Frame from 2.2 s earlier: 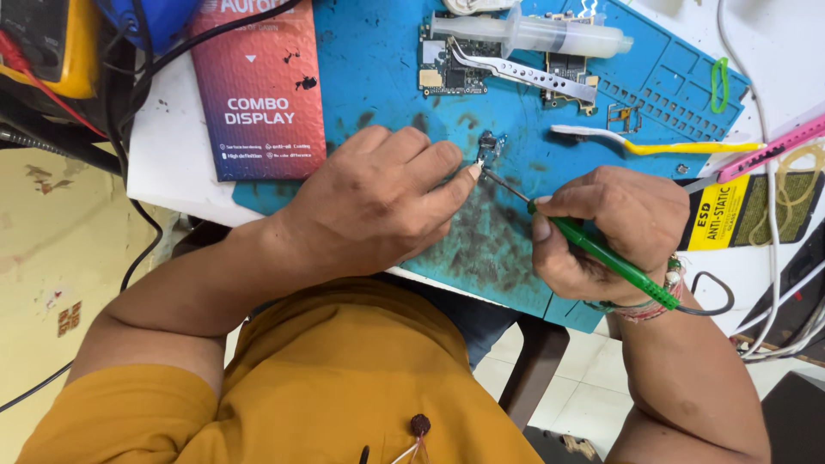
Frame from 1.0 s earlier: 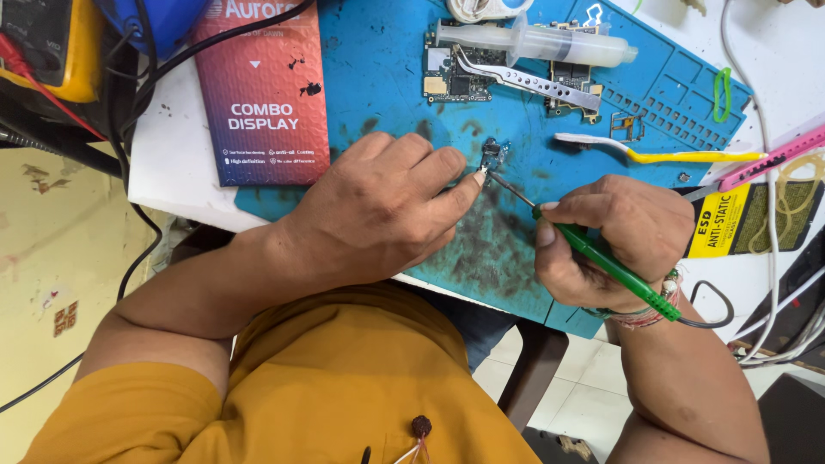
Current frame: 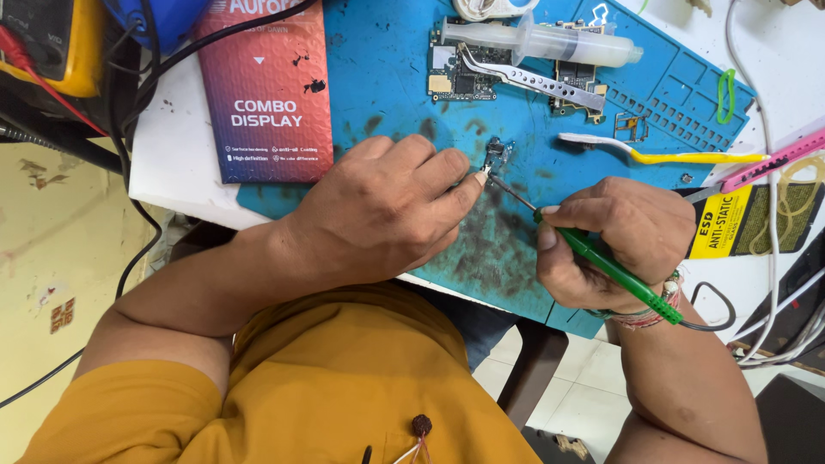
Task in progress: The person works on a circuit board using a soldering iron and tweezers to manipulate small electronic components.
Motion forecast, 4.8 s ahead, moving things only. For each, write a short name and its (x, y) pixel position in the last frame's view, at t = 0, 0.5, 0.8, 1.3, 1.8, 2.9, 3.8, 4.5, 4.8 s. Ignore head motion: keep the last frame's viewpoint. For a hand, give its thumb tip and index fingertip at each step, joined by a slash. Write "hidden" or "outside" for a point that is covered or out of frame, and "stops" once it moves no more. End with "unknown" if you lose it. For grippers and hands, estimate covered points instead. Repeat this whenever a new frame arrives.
green soldering iron: (603, 262) (644, 192) (644, 126) (655, 137) (613, 142) (565, 177) (628, 262) (619, 273) (612, 271)
small dark connector board: (496, 155) (499, 158) (489, 169) (489, 169) (489, 169) (510, 161) (528, 166) stops
green phone circuit board: (462, 68) (462, 68) (462, 68) (469, 79) (467, 97) (468, 136) (479, 190) (498, 186) (498, 187)
curved metal tweezers: (536, 81) (536, 81) (536, 81) (553, 86) (556, 102) (637, 78) stops
clear plastic syringe: (550, 43) (550, 43) (550, 43) (534, 51) (524, 54) (532, 39) (532, 39) hidden hidden
left hand: (454, 214)/(474, 176) (451, 212)/(476, 175) (450, 218)/(480, 179) (434, 160)/(439, 83) (439, 164)/(435, 76) (435, 202)/(450, 113) (451, 235)/(470, 155) (454, 228)/(459, 197) (454, 230)/(459, 199)
right hand: (552, 218)/(560, 215) (602, 154)/(619, 131) (562, 144)/(647, 73) (603, 132)/(645, 75) (572, 135)/(585, 96) (509, 176)/(535, 135) (570, 211)/(585, 201) (558, 229)/(572, 224) (551, 229)/(565, 225)

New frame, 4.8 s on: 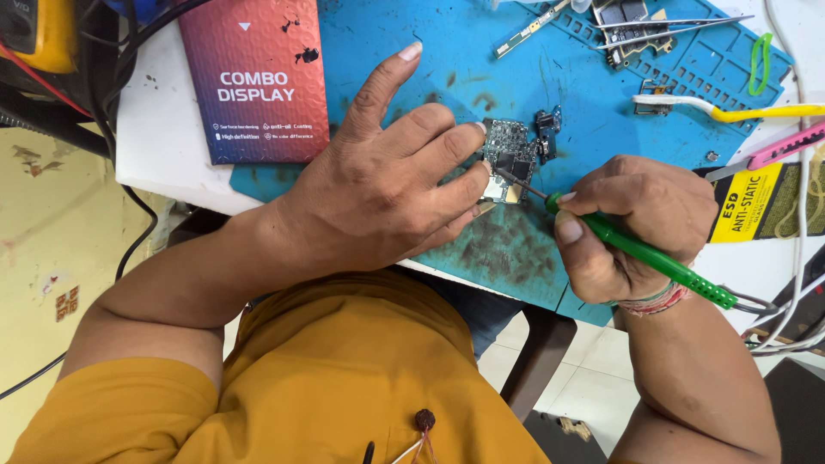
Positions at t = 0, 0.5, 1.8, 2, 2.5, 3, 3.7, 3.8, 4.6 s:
green soldering iron: (632, 246) (626, 245) (626, 245) (626, 244) (626, 244) (625, 244) (624, 240) (624, 241) (680, 219)
left hand: (462, 207)/(467, 174) (463, 210)/(468, 173) (464, 210)/(467, 173) (463, 210)/(468, 173) (465, 210)/(467, 173) (467, 210)/(468, 173) (465, 208)/(466, 174) (465, 208)/(466, 174) (469, 213)/(482, 146)
right hand: (566, 203)/(581, 199) (565, 202)/(576, 199) (565, 200)/(577, 198) (566, 199)/(579, 197) (564, 199)/(580, 196) (565, 199)/(581, 196) (563, 196)/(581, 192) (564, 196)/(580, 192) (630, 172)/(648, 163)

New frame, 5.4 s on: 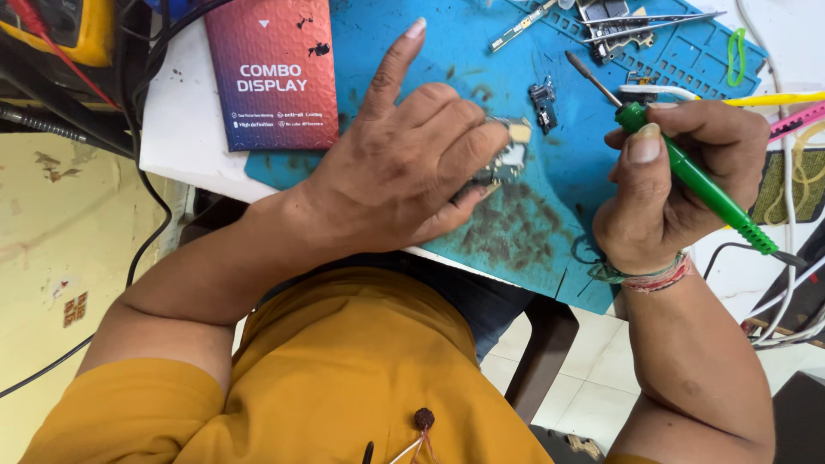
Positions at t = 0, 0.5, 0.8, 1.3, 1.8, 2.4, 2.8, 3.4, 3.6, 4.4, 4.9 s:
green soldering iron: (690, 174) (686, 187) (676, 207) (639, 216) (632, 213) (628, 212) (627, 217) (626, 218) (626, 218) (630, 224) (723, 192)
green phone circuit board: (503, 151) (488, 149) (492, 131) (490, 133) (488, 133) (488, 132) (488, 133) (489, 131) (489, 132) (487, 133) (485, 148)
left hand: (473, 195)/(506, 127) (458, 200)/(490, 119) (468, 188)/(492, 104) (456, 187)/(475, 150) (456, 180)/(469, 151) (455, 185)/(470, 154) (456, 184)/(472, 153) (456, 185)/(472, 152) (457, 184)/(471, 153) (456, 181)/(469, 154) (461, 187)/(470, 159)
right hand: (656, 133)/(672, 122) (645, 139)/(659, 135) (618, 158)/(631, 159) (577, 175)/(589, 171) (573, 173)/(587, 169) (570, 173)/(583, 170) (568, 177)/(582, 173) (568, 177)/(584, 176) (568, 178)/(584, 177) (578, 179)/(591, 178) (663, 145)/(673, 144)

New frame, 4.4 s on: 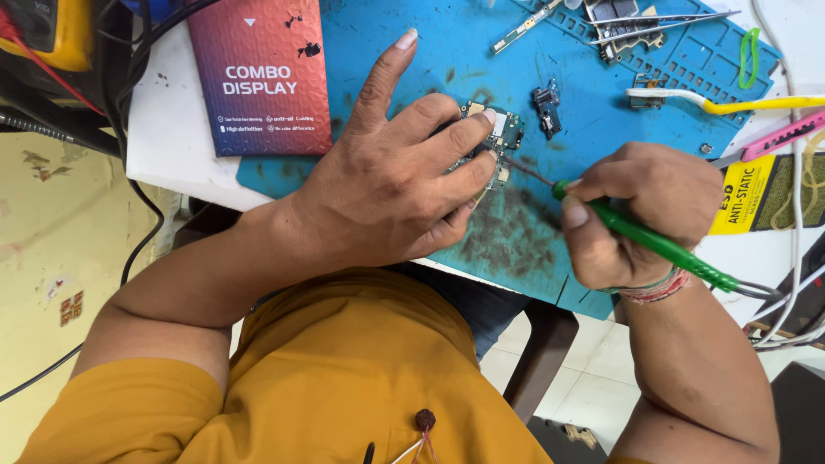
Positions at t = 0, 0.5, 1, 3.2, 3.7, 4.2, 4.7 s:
green soldering iron: (638, 233) (734, 199) hidden hidden hidden hidden hidden
green phone circuit board: (492, 144) (493, 147) (489, 149) (474, 157) stops
curved metal tweezers: (663, 22) (663, 22) (663, 22) (688, 129) (514, 152) (559, 190) outside
black and yellow hot air gun: hidden hidden hidden outside (513, 226) (543, 227) (448, 13)
left hand: (458, 190)/(471, 161) (464, 195)/(473, 167) (463, 205)/(483, 156) (7, 150)/outside (403, 324)/(380, 257) (493, 318)/(447, 215) outside
right hand: (584, 187)/(597, 186) (671, 151)/(681, 149) outside (705, 187)/(709, 173) (487, 206)/(478, 209) (526, 231)/(520, 245) outside/(824, 94)

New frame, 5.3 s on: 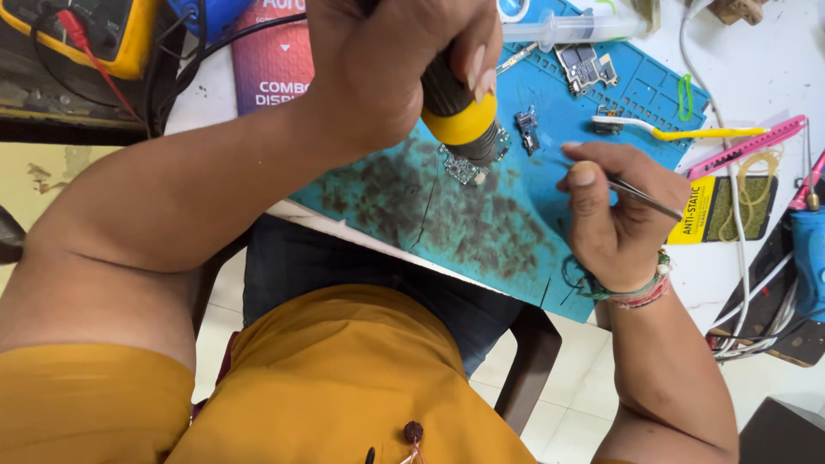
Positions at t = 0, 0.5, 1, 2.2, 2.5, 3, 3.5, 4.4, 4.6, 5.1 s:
curved metal tweezers: (619, 186) (595, 142) (581, 188) (561, 199) stops
black and yellow hot air gun: (454, 97) (447, 98) (450, 100) (454, 117) (452, 118) (449, 119) (450, 117) (452, 118) (452, 114) (453, 124)
left hand: outside/(455, 64) outside/(455, 64) (461, 7)/(438, 86) (461, 50)/(453, 101) (481, 29)/(459, 100) (475, 29)/(458, 99) (474, 34)/(464, 99) (468, 29)/(466, 93) (470, 21)/(468, 87) (472, 42)/(473, 94)
right hand: (581, 154)/(576, 151) (561, 138)/(572, 127) (539, 170)/(555, 164) (522, 184)/(537, 176) stops

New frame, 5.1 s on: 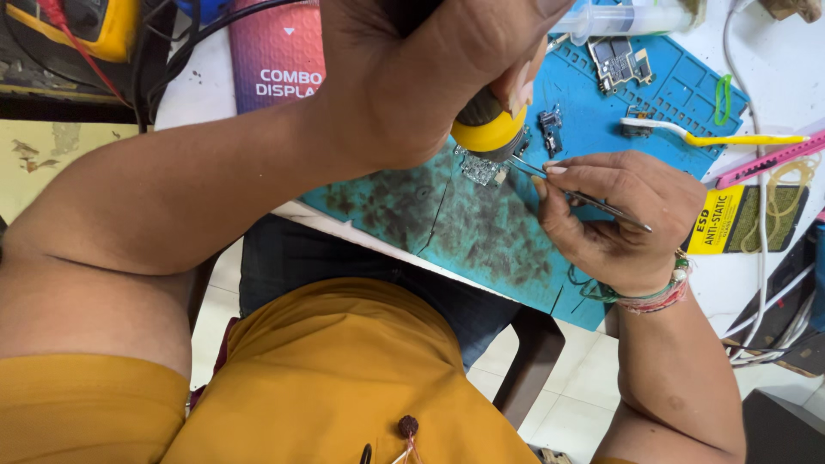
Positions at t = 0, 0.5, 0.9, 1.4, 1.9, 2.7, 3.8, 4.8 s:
black and yellow hot air gun: (483, 113) (484, 113) (486, 111) (489, 114) (487, 114) (487, 111) (491, 108) (476, 34)
left hand: (516, 20)/(507, 79) (519, 13)/(507, 76) (520, 10)/(512, 75) outside/(511, 80) (515, 6)/(504, 83) (520, 6)/(512, 73) outside/(506, 86) outside/(529, 11)

